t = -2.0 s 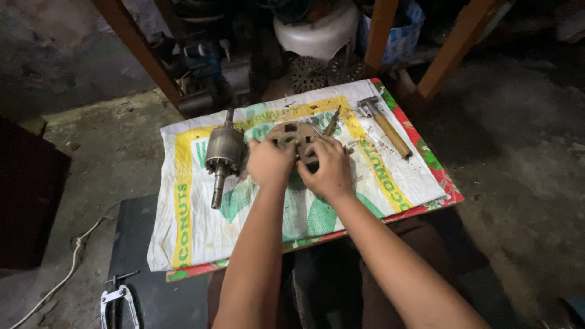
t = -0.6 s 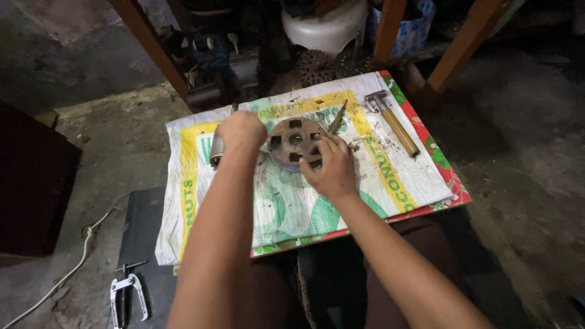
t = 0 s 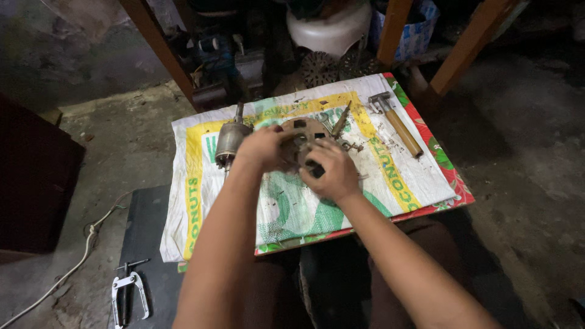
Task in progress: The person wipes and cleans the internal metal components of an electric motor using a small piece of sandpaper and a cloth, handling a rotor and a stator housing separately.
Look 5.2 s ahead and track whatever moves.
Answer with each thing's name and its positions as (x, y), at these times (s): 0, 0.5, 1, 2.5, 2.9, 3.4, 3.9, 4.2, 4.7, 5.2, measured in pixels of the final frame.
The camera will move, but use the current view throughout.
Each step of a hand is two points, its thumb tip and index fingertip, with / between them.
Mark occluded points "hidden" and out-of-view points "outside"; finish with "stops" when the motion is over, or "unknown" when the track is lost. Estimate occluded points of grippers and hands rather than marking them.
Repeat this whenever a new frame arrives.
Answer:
left hand: (288, 171)/(294, 134) (307, 174)/(294, 135) (307, 171)/(295, 139) (296, 159)/(282, 134) (295, 160)/(286, 140) (292, 162)/(288, 144) (282, 168)/(288, 146) (280, 167)/(284, 148) (85, 195)/(104, 182) (291, 133)/(276, 112)
right hand: (306, 164)/(313, 157) (315, 151)/(321, 147) (311, 158)/(312, 147) (321, 143)/(326, 128) (320, 144)/(329, 124) (319, 146)/(324, 121) (321, 144)/(321, 135) (319, 147)/(323, 138) (320, 143)/(323, 137) (326, 143)/(329, 134)

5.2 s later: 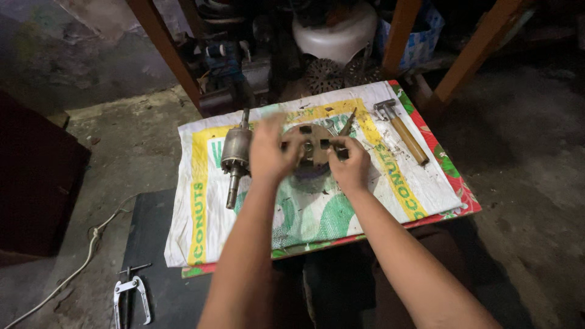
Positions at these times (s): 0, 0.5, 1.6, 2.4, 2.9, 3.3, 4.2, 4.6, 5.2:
slim pointed metal file: (347, 125) (350, 116) (340, 142) (336, 154) (336, 155) (336, 149) (335, 148) (338, 145) (329, 148)
left hand: (296, 138)/(282, 118) (318, 170)/(305, 142) (317, 175)/(304, 144) (312, 175)/(301, 145) (311, 176)/(301, 145) (310, 174)/(302, 145) (310, 170)/(300, 145) stops
right hand: (331, 149)/(333, 140) (324, 137)/(336, 133) (341, 143)/(354, 148) (341, 154)/(345, 155) (341, 153)/(347, 155) (342, 147)/(346, 148) (342, 148)/(344, 145) (344, 146)/(343, 145) (329, 155)/(343, 161)

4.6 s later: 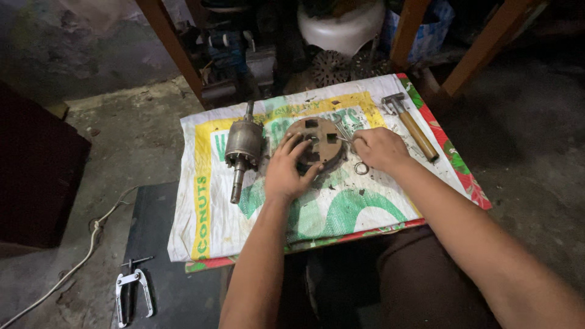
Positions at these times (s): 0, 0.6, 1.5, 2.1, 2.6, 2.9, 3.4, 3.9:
slim pointed metal file: (347, 141) (338, 144) (329, 157) (327, 146) (335, 143) (350, 140) (371, 137) hidden
right hand: (353, 141)/(352, 140) (338, 151)/(352, 157) (331, 154)/(346, 164) (328, 152)/(344, 161) (337, 143)/(345, 152) (349, 138)/(352, 150) (360, 132)/(365, 129) (346, 144)/(344, 128)

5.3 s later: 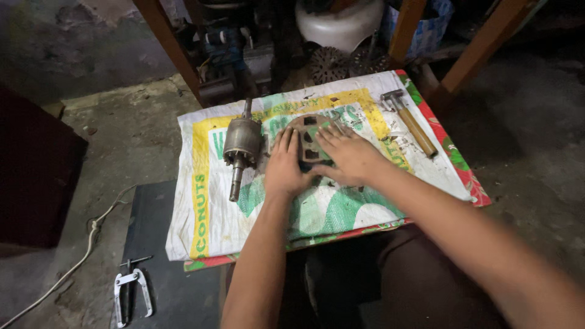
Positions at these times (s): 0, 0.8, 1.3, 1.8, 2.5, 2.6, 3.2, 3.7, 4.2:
green-backed sandpaper piece: (327, 139) (352, 118) (324, 133) (322, 146) (330, 154) (335, 142) (324, 148) (323, 136) (322, 131)
left hand: (319, 170)/(293, 131) (325, 172)/(292, 129) (316, 170)/(308, 132) (310, 169)/(310, 137) (319, 170)/(308, 137) (323, 171)/(308, 137) (318, 166)/(308, 134) (315, 169)/(309, 135) (322, 173)/(310, 141)
right hand: (316, 170)/(320, 133) (362, 114)/(352, 108) (308, 161)/(320, 123) (305, 163)/(319, 126) (325, 171)/(323, 142) (324, 156)/(327, 130) (303, 174)/(321, 130) (303, 155)/(324, 115) (301, 145)/(318, 109)

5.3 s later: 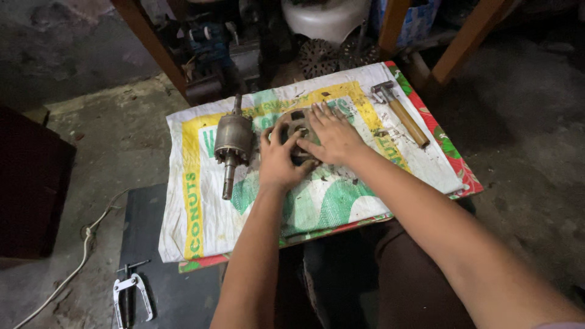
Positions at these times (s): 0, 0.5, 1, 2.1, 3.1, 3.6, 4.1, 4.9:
green-backed sandpaper piece: (324, 128) (337, 133) (337, 125) (320, 133) (315, 144) (326, 137) stops
right hand: (299, 148)/(312, 109) (329, 145)/(331, 115) (326, 133)/(330, 119) (316, 126)/(322, 122) (311, 147)/(315, 131) (320, 144)/(317, 133) stops

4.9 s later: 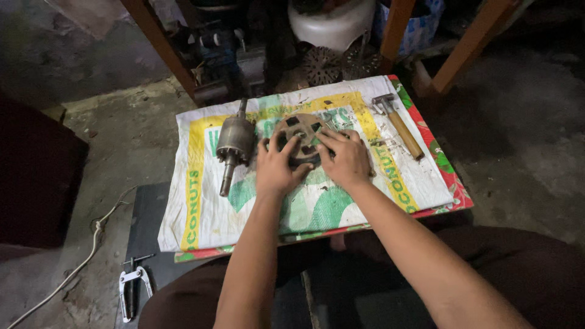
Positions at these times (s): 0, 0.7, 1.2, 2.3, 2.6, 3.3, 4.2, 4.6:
right hand: (320, 146)/(317, 134) (318, 145)/(320, 141) (316, 141)/(320, 136) (315, 128)/(321, 124) (319, 132)/(321, 130) (316, 140)/(317, 130) stops

